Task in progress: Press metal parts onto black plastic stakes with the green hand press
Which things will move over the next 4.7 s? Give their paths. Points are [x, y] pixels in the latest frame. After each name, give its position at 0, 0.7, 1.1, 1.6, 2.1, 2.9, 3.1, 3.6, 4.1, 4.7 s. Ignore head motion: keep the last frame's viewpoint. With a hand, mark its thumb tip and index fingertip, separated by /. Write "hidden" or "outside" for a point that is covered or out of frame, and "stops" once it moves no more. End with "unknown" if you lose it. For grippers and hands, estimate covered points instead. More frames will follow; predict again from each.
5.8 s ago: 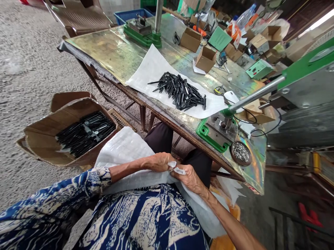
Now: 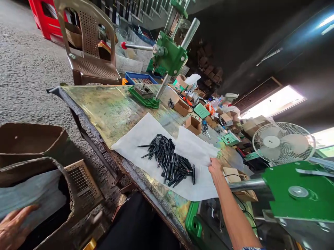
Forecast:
large white foam sheet: hidden outside outside outside outside [5, 227] [12, 226] [19, 218] [23, 221] [18, 221]
small white foam sheet: [194, 147] [182, 151] hidden hidden hidden hidden hidden hidden hidden hidden

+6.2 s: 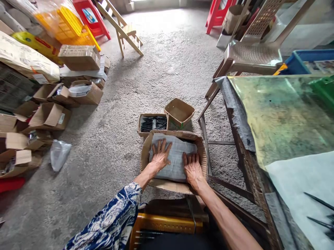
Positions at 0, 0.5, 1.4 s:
left hand: [168, 163]/[170, 143] [167, 161]/[167, 140] [169, 156]/[168, 138]
right hand: [189, 165]/[185, 153] [189, 162]/[185, 153] [184, 162]/[182, 146]

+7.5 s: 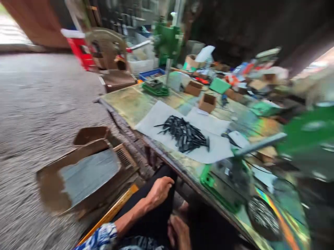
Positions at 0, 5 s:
left hand: [171, 185]/[177, 185] [206, 153]/[204, 150]

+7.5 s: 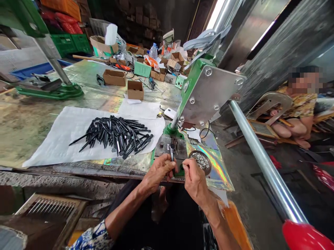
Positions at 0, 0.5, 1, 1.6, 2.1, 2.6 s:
black plastic stake: [172, 156] [172, 163] [172, 168] [162, 168] stops
small metal part: [182, 165] [177, 172] [175, 174] [176, 181] [172, 181] [173, 182]
left hand: [179, 162]/[175, 162] [180, 171]/[175, 177] [179, 174]/[173, 179] [165, 166]/[165, 166] [165, 168]/[165, 168] [168, 172]/[167, 171]
right hand: [187, 165]/[183, 167] [184, 175]/[177, 175] [179, 174]/[177, 177] [180, 174]/[178, 177] [174, 181]/[174, 177] [175, 181]/[177, 177]

